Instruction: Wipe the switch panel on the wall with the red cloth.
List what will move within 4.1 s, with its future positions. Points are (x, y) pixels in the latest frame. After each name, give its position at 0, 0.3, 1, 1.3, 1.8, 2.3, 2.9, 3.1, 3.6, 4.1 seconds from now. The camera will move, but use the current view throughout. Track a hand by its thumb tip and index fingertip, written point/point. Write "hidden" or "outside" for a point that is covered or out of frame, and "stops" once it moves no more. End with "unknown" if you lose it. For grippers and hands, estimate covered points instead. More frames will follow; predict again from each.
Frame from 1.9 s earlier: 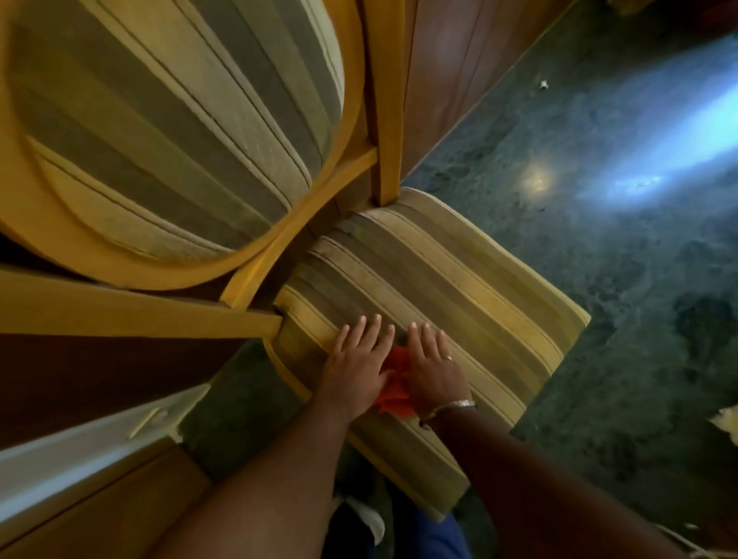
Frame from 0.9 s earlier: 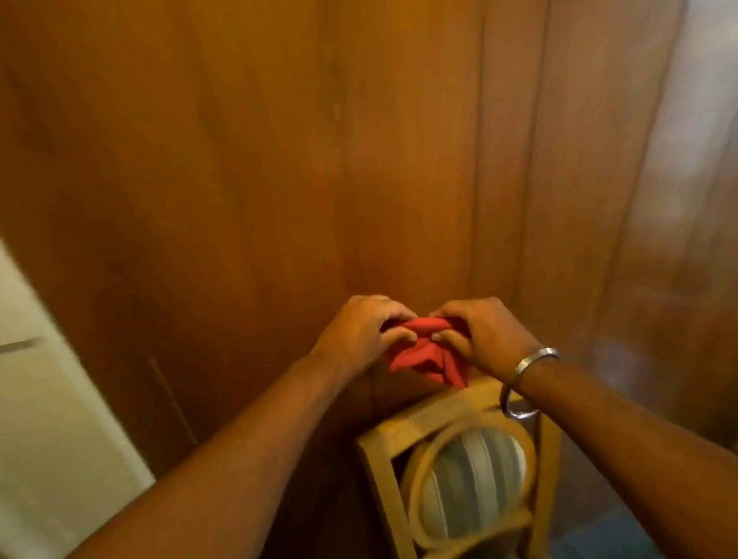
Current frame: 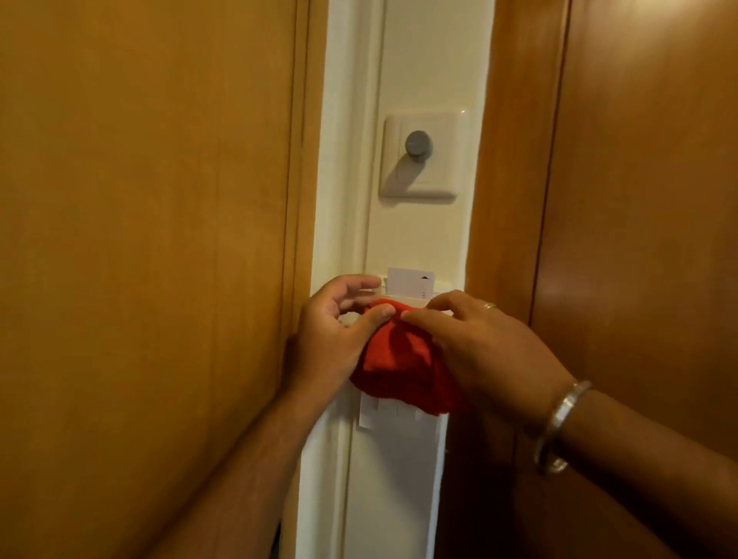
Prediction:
red cloth: (404, 357) (400, 356) (394, 363) (398, 357) (414, 360) (430, 373) (435, 382) (434, 372) (430, 341) (435, 346)
left hand: (390, 300)/(379, 277) (362, 320)/(354, 283) (371, 342)/(357, 298) stops
right hand: (420, 377)/(398, 310) (436, 377)/(410, 317) (433, 391)/(388, 346) (436, 387)/(387, 350) (457, 382)/(396, 347) (486, 396)/(417, 358) (496, 402)/(426, 364) (475, 390)/(419, 348) (457, 356)/(424, 310) (443, 363)/(414, 330)

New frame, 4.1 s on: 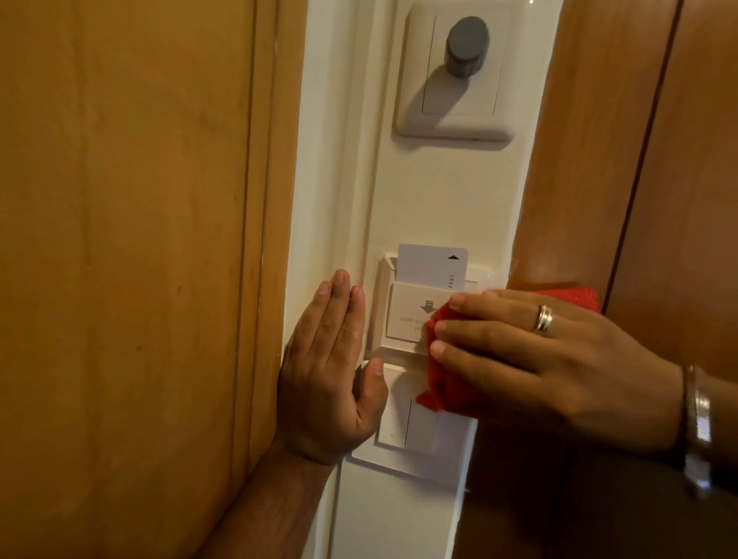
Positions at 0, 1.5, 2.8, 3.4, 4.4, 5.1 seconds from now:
red cloth: (479, 363) (447, 371) (468, 367) (489, 347) (442, 369) (474, 355)
right hand: (478, 382)/(438, 333) (462, 379)/(414, 332) (501, 383)/(438, 330) (511, 365)/(463, 303) (460, 402)/(401, 355) (504, 388)/(440, 328)

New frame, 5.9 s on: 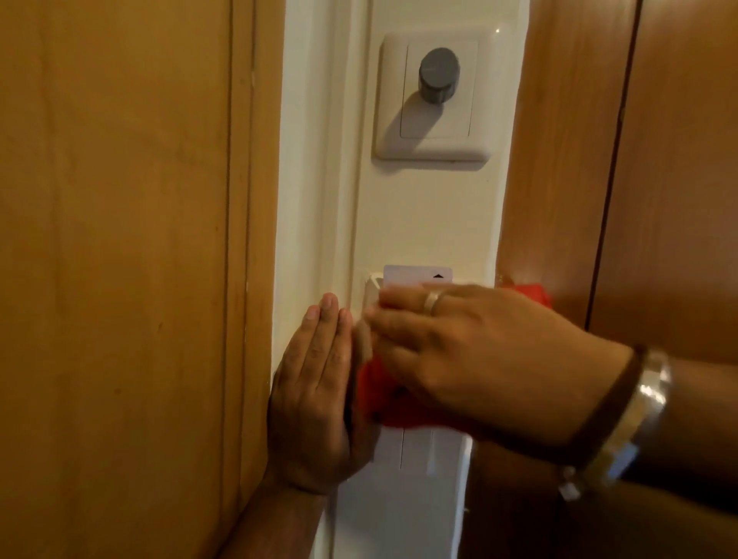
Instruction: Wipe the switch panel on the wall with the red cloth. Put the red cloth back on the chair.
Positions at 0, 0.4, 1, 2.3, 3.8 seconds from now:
red cloth: (427, 375) (436, 367) (465, 384) (457, 377) outside
left hand: (380, 370)/(345, 307) (373, 368)/(343, 307) (365, 373)/(344, 307) (369, 369)/(345, 307) outside
right hand: (430, 404)/(389, 356) (429, 409)/(383, 378) (478, 434)/(423, 390) (490, 424)/(415, 360) outside

